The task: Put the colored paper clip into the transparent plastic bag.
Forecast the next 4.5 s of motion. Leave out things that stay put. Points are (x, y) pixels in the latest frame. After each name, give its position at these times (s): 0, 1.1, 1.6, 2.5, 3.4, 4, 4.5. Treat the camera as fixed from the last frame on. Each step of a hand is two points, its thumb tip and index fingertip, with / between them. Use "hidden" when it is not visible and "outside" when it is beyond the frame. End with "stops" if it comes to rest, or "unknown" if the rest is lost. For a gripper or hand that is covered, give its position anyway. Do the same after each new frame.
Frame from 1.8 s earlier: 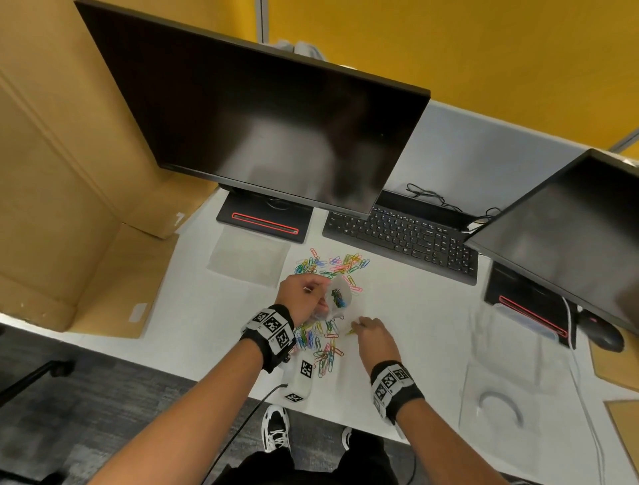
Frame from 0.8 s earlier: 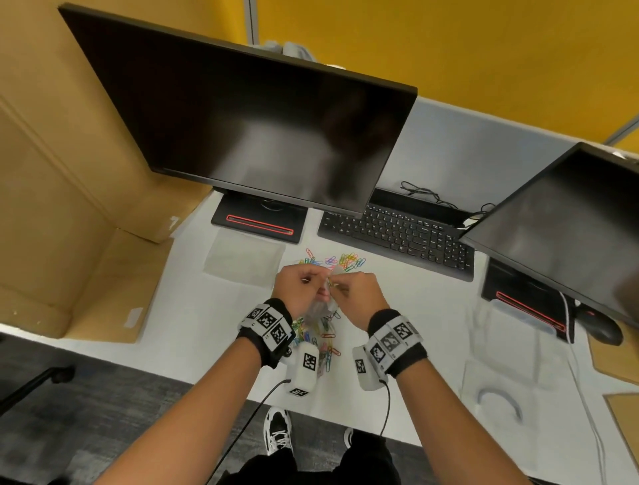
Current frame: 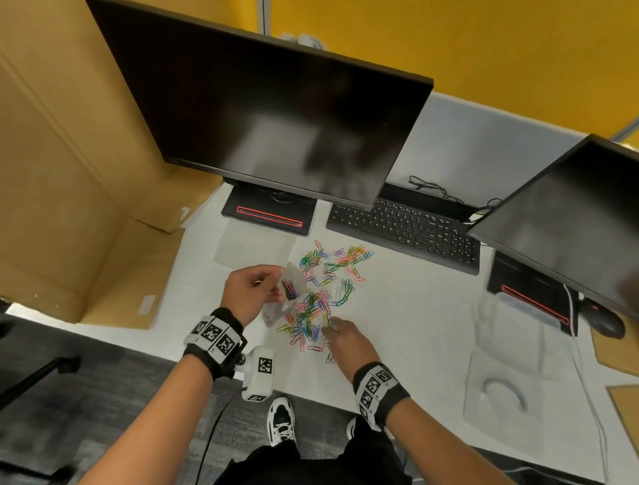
transparent plastic bag with paper clips: (286, 293) (305, 298) (282, 293) (296, 289) (275, 274) (247, 272) (270, 289)
left hand: (277, 274)/(282, 271) (304, 278)/(309, 277) (270, 275)/(276, 272) (285, 275)/(291, 274) (256, 252)/(263, 249) (230, 251)/(236, 247) (255, 269)/(261, 265)
right hand: (336, 345)/(323, 326) (317, 285)/(304, 279) (319, 359)/(318, 322) (318, 276)/(318, 268) (315, 260)/(300, 254) (290, 361)/(275, 333) (333, 329)/(323, 330)

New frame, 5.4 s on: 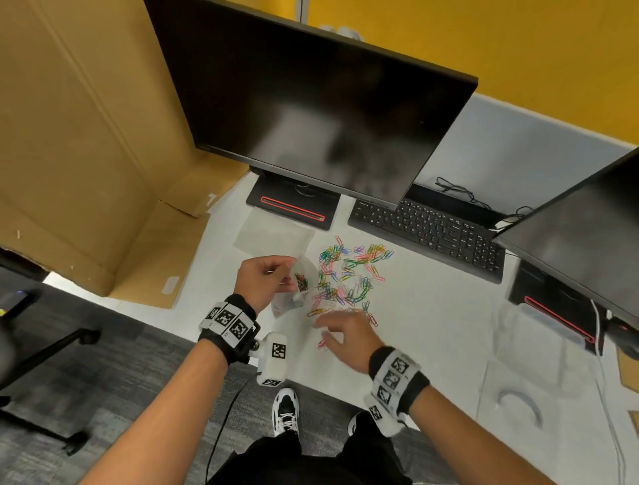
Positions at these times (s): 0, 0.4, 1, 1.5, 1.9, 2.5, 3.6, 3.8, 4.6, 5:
transparent plastic bag with paper clips: (298, 286) (302, 286) (309, 287) (319, 288) (322, 285) (308, 284) (314, 285) (313, 286) (276, 279) (277, 280)
pile of colored paper clips: (345, 278) (351, 280) (373, 272) (373, 272) (373, 272) (349, 275) (357, 262) (357, 262) (350, 274) (350, 267)
left hand: (289, 265)/(295, 263) (293, 267)/(298, 266) (301, 272)/(307, 271) (312, 277)/(318, 276) (314, 274)/(319, 274) (299, 269)/(304, 266) (307, 271)/(313, 271) (308, 270)/(313, 270) (265, 265)/(269, 260) (268, 265)/(271, 261)
right hand: (323, 331)/(312, 324) (367, 330)/(348, 303) (373, 305)/(374, 300) (330, 286)/(323, 270) (335, 292)/(325, 281) (342, 310)/(352, 282) (325, 283)/(318, 271) (320, 282)/(310, 279) (316, 320)/(303, 313) (337, 304)/(308, 285)

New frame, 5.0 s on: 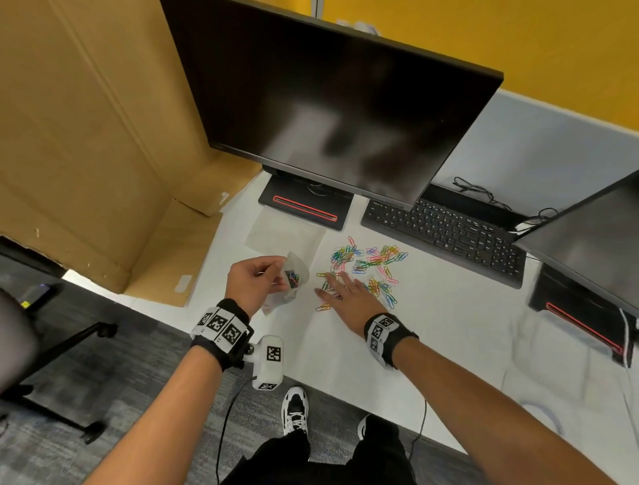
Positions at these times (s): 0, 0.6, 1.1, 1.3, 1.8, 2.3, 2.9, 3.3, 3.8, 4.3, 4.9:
transparent plastic bag with paper clips: (289, 281) (306, 279) (311, 280) (308, 279) (299, 276) (311, 278) (338, 280) (333, 283) (325, 281) (326, 281) (338, 284)
pile of colored paper clips: (363, 270) (374, 258) (374, 258) (374, 258) (371, 268) (366, 264) (373, 286) (373, 286) (361, 280) (373, 271) (373, 271)
left hand: (280, 265)/(283, 261) (300, 268)/(305, 268) (306, 267)/(311, 268) (302, 265)/(308, 265) (289, 264)/(295, 260) (300, 261)/(306, 257) (330, 267)/(336, 266) (321, 263)/(328, 262) (312, 262)/(318, 262) (316, 264)/(322, 262) (337, 268)/(342, 269)
right hand: (349, 306)/(320, 286) (354, 270)/(355, 263) (317, 279)/(311, 274) (324, 276)/(314, 275) (332, 329)/(324, 303) (375, 300)/(363, 294) (350, 263)/(347, 259) (362, 253)/(353, 249) (375, 259)/(376, 243) (396, 260)/(395, 263) (347, 277)/(340, 279)

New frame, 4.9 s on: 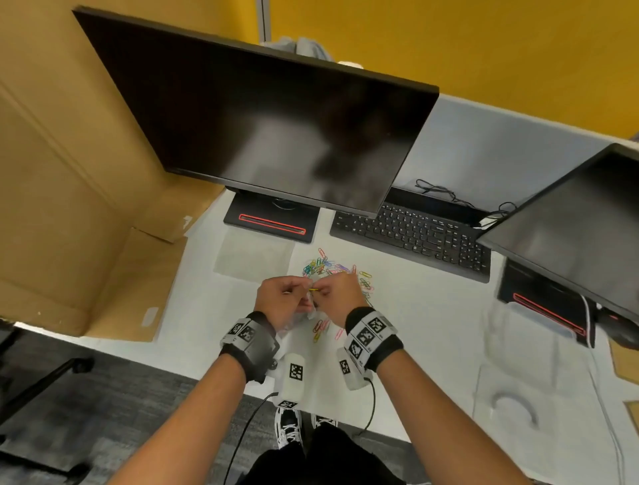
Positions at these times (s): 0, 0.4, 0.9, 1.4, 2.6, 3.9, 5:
transparent plastic bag with paper clips: (308, 302) (296, 303) (297, 298) (307, 290) (296, 295) (298, 295) (314, 292)
pile of colored paper clips: (337, 275) (337, 275) (337, 275) (337, 275) (340, 319) (346, 316) (353, 319)
left hand: (305, 286)/(310, 286) (280, 288)/(288, 284) (286, 278)/(292, 275) (295, 278)/(304, 272) (284, 286)/(288, 278) (289, 283)/(292, 279) (311, 276)/(314, 278)
right hand: (315, 294)/(309, 297) (343, 265)/(342, 253) (316, 277)/(311, 271) (323, 270)/(320, 264) (343, 293)/(327, 284) (356, 285)/(348, 263) (319, 278)/(311, 280)

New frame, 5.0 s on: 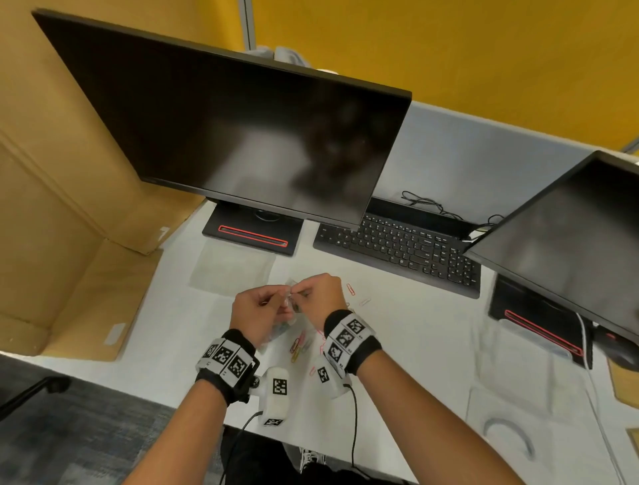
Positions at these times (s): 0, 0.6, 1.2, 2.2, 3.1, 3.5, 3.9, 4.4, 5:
transparent plastic bag with paper clips: (290, 308) (285, 303) (284, 289) (283, 286) (292, 298) (267, 276) (262, 271) (290, 285) (302, 289)
pile of colored paper clips: (312, 340) (312, 340) (312, 340) (312, 340) (312, 340) (312, 340) (304, 348) (345, 338) (345, 338)
left hand: (286, 291)/(290, 293) (270, 288)/(278, 283) (268, 269)/(276, 264) (268, 272)/(273, 266) (277, 283)/(283, 277) (255, 260)/(261, 254) (249, 254)/(253, 247) (277, 269)/(283, 265) (292, 277)/(296, 273)
right hand: (295, 293)/(287, 295) (349, 303)/(352, 284) (353, 306)/(349, 301) (334, 307)/(334, 284) (308, 278)/(304, 269) (318, 295)/(296, 295) (308, 319)/(307, 295) (319, 374)/(305, 359) (334, 278)/(329, 274)

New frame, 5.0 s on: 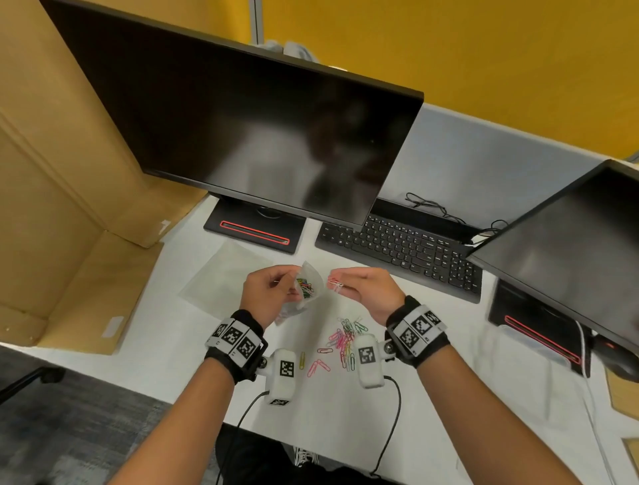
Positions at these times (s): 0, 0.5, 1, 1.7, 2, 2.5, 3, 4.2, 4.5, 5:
transparent plastic bag with paper clips: (304, 288) (299, 289) (300, 294) (315, 295) (308, 297) (303, 292) (310, 293) (317, 300) (311, 308) (314, 309)
pile of colored paper clips: (341, 342) (341, 342) (345, 332) (352, 337) (352, 337) (360, 338) (355, 346) stops
left hand: (294, 276)/(298, 272) (288, 274)/(293, 269) (291, 282)/(295, 278) (305, 286)/(314, 285) (303, 283)/(308, 281) (293, 280)/(297, 274) (301, 283)/(304, 279) (309, 293)/(315, 293) (308, 301)/(313, 301) (307, 304)/(313, 303)
right hand: (336, 278)/(331, 274) (314, 339)/(298, 331) (371, 383)/(349, 352) (326, 283)/(323, 279) (316, 290)/(307, 285) (324, 395)/(318, 358) (371, 337)/(357, 330) (361, 349)/(362, 319) (370, 342)/(358, 336) (338, 305)/(341, 302)

